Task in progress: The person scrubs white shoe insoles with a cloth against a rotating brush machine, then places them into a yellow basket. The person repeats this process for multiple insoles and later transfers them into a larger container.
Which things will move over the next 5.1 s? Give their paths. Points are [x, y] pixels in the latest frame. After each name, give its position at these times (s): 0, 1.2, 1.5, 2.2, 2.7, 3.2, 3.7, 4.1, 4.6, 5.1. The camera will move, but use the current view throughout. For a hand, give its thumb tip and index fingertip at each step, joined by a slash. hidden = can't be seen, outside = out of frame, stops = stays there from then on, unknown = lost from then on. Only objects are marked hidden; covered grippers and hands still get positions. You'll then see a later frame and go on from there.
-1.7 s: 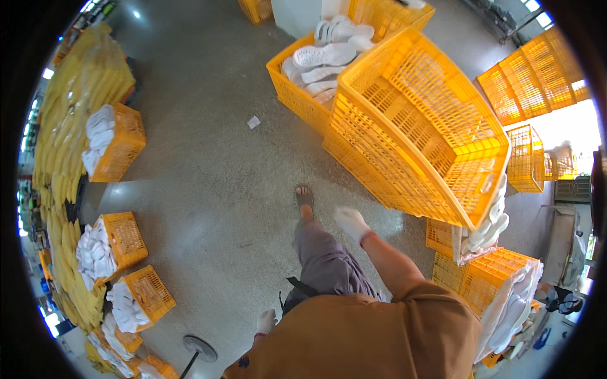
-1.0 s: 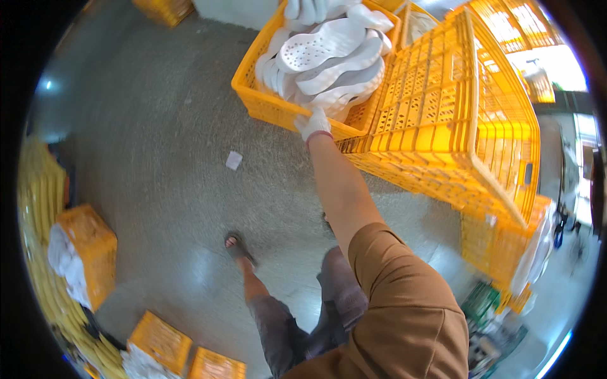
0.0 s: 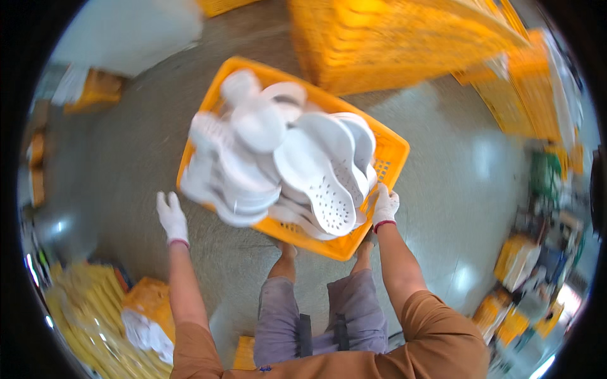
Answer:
yellow crate of white soles: [289, 159] [531, 204] [552, 212] [567, 174] [562, 157] [554, 155] [558, 163] [557, 161] hidden hidden
left hand: [176, 197]/[167, 194] [507, 87]/[505, 103] [552, 132]/[549, 144] [571, 121]/[567, 127] [577, 126]/[574, 127] [568, 127]/[566, 128] [573, 152]/[571, 146] [538, 147]/[531, 146] [490, 211]/[485, 214] [496, 186]/[491, 184]
right hand: [375, 188]/[375, 191] [504, 265]/[503, 263] [508, 279]/[507, 277] [552, 218]/[552, 218] [552, 191]/[549, 189] [548, 188]/[544, 187] [543, 197]/[540, 193] [538, 172]/[539, 175] [530, 118]/[529, 120] [484, 58]/[485, 61]

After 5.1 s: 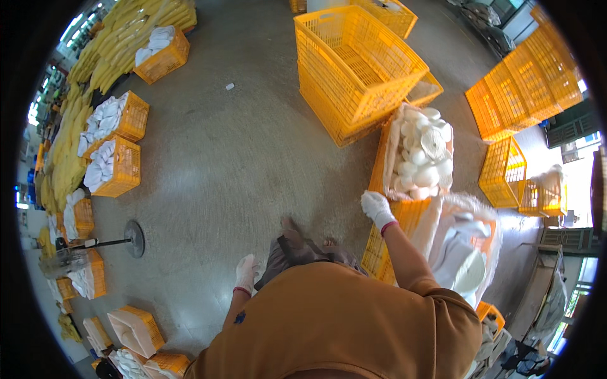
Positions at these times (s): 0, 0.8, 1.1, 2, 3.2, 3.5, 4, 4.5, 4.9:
empty yellow plastic crate: [358, 62] [347, 33] [338, 10] [329, 13] outside outside outside outside outside
empty yellow plastic crate: [337, 119] [321, 98] [326, 84] [340, 51] hidden hidden hidden hidden hidden
white woven sack liner: hidden hidden [389, 21] [395, 45] outside outside outside outside outside
left hand: [251, 257]/[255, 259] [255, 104]/[251, 110] [286, 43]/[281, 46] [300, 9]/[290, 5] outside outside outside outside outside
right hand: [363, 194]/[361, 198] [351, 80]/[358, 84] [330, 44]/[338, 49] [388, 59]/[390, 66] outside outside outside [341, 11]/[340, 15] [339, 24]/[356, 22]

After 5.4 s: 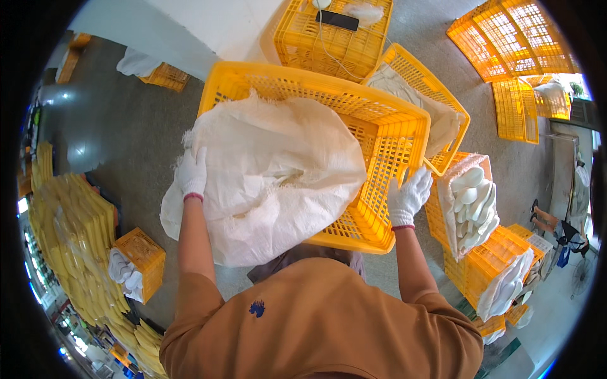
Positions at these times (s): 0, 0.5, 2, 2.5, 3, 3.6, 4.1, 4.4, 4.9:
empty yellow plastic crate: [318, 152] [314, 151] [305, 170] [319, 149] [284, 169] [215, 253] [211, 267] stops
white woven sack liner: [266, 178] [259, 196] [304, 165] [311, 153] [264, 181] [210, 264] [199, 271] stops
left hand: [202, 148]/[192, 150] [185, 165]/[172, 159] [220, 242]/[217, 233] [203, 198]/[210, 194] [201, 239]/[201, 234] [248, 307]/[247, 304] [237, 276]/[240, 274] [171, 231]/[175, 231] [130, 193]/[134, 196]
right hand: [396, 177]/[422, 162] [316, 135]/[321, 132] [381, 244]/[387, 242] [424, 209]/[412, 206] [394, 182]/[395, 182] [203, 243]/[205, 236] [206, 189]/[207, 184] [207, 129]/[212, 129] [171, 101]/[173, 102]

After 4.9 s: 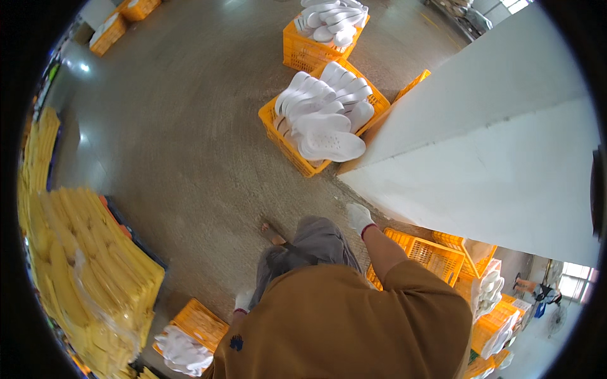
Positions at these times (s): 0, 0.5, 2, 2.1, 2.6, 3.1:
small stack of white soles: [332, 145] [332, 153] [340, 87] stops
left hand: [253, 289]/[253, 291] [307, 148]/[297, 126] [227, 96]/[223, 98] [240, 85]/[238, 87] [347, 61]/[349, 62] [365, 82]/[364, 83]
right hand: [347, 209]/[346, 209] [355, 161]/[350, 165] [325, 75]/[340, 76] [323, 92]/[332, 98] [244, 159]/[240, 157] [282, 153]/[279, 156]

